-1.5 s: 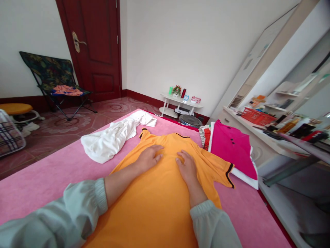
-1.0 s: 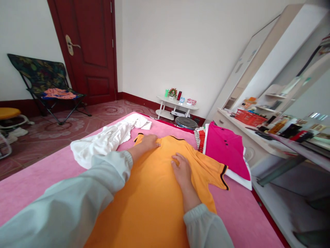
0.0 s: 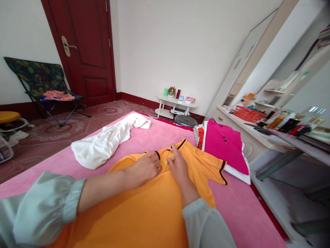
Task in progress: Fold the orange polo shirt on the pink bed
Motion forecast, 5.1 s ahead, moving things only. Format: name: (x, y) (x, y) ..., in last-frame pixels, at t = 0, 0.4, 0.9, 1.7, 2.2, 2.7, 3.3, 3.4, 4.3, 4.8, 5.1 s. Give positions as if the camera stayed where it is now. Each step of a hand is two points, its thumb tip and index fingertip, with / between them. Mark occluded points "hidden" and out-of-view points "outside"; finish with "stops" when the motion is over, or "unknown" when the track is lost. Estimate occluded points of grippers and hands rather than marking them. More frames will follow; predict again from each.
orange polo shirt: (152, 194) (151, 198) (149, 200) (141, 185) (154, 179) (156, 174) (151, 171) (146, 170) (147, 193) (137, 195) (137, 195)
left hand: (156, 172)/(157, 171) (151, 190)/(155, 178) (143, 181)/(144, 174) (140, 147)/(143, 139) (152, 156)/(153, 149) (152, 156)/(155, 149) (153, 157)/(153, 146) (153, 157)/(151, 146) (148, 154)/(144, 145) (145, 169)/(145, 155) (133, 166)/(134, 154)
right hand: (171, 158)/(172, 145) (171, 158)/(170, 146) (175, 157)/(176, 158) (159, 149)/(161, 141) (187, 143)/(190, 137) (168, 134)/(169, 130) (155, 131)/(156, 126) (155, 134)/(156, 126) (182, 177)/(190, 165) (161, 179)/(166, 163) (153, 182)/(157, 166)

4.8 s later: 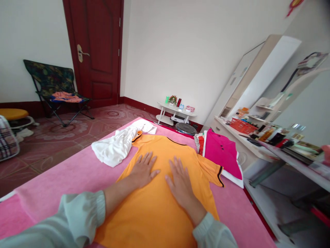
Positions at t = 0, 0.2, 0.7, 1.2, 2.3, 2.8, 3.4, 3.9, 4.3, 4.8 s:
orange polo shirt: (160, 186) (160, 186) (160, 182) (168, 189) (174, 196) (180, 191) (175, 184) (173, 181) (173, 178) (173, 175)
left hand: (156, 168)/(154, 156) (146, 165)/(145, 155) (145, 142)/(142, 139) (165, 159)/(168, 152) (138, 204)/(132, 205) (176, 242)/(173, 241) (170, 166)/(168, 157) stops
right hand: (170, 177)/(173, 164) (163, 180)/(166, 166) (166, 179)/(166, 168) (172, 176)/(172, 166) (178, 152)/(178, 148) (180, 156)/(179, 154) (183, 154)/(182, 153) (185, 150)/(183, 152) (185, 143)/(184, 142) (176, 142)/(176, 141)

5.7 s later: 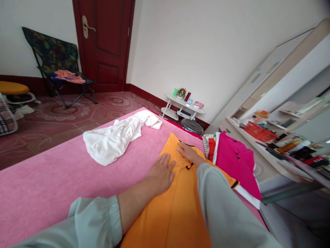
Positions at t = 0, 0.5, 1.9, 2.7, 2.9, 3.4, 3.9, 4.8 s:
orange polo shirt: (178, 192) (178, 202) (191, 236) (191, 236) (192, 235) (183, 222) (180, 215) (179, 219)
left hand: (175, 173)/(174, 162) (175, 173)/(175, 162) outside outside outside (174, 237)/(182, 218) (174, 240)/(183, 205) outside
right hand: (179, 149)/(178, 146) (193, 169)/(191, 163) outside (179, 206)/(173, 206) (182, 208)/(176, 208) (183, 172)/(181, 182) (186, 173)/(184, 175) (175, 173)/(175, 175)

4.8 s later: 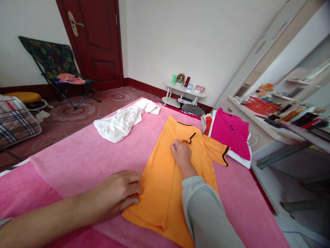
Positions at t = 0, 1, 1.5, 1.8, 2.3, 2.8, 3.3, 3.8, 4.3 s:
orange polo shirt: (175, 172) (177, 170) (178, 166) (178, 166) (178, 167) (179, 166) (178, 164) (178, 164) (182, 169)
left hand: (140, 200)/(138, 199) (179, 152)/(182, 145) stops
right hand: (173, 145)/(173, 147) (191, 136)/(190, 136) (186, 133)/(185, 131) (186, 134)/(184, 131) (190, 137)/(190, 131) (188, 137)/(186, 130) (194, 129)/(194, 126) (183, 133)/(184, 127) (221, 150)/(229, 146)

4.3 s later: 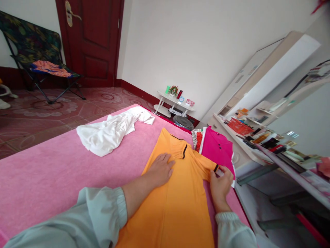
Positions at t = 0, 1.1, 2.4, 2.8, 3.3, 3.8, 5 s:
orange polo shirt: (173, 187) hidden (164, 207) (160, 194) (162, 183) stops
left hand: (173, 170)/(175, 162) (172, 167)/(175, 158) (177, 139)/(178, 137) (167, 143)/(168, 141) (164, 146)/(168, 143) (163, 145)/(169, 137) (171, 157)/(175, 151)

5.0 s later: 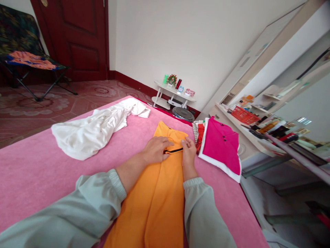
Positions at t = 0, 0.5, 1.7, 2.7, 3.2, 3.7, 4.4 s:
orange polo shirt: (159, 185) (158, 184) (158, 184) (156, 202) (156, 210) (161, 233) (165, 167)
left hand: (169, 154)/(174, 147) (168, 149)/(166, 148) (160, 143)/(161, 141) (148, 161)/(157, 152) (129, 215)/(137, 213) unknown
right hand: (185, 140)/(185, 137) (181, 145)/(179, 141) (177, 142)/(176, 140) (179, 178)/(180, 163) (181, 236)/(167, 231) outside (183, 159)/(182, 151)

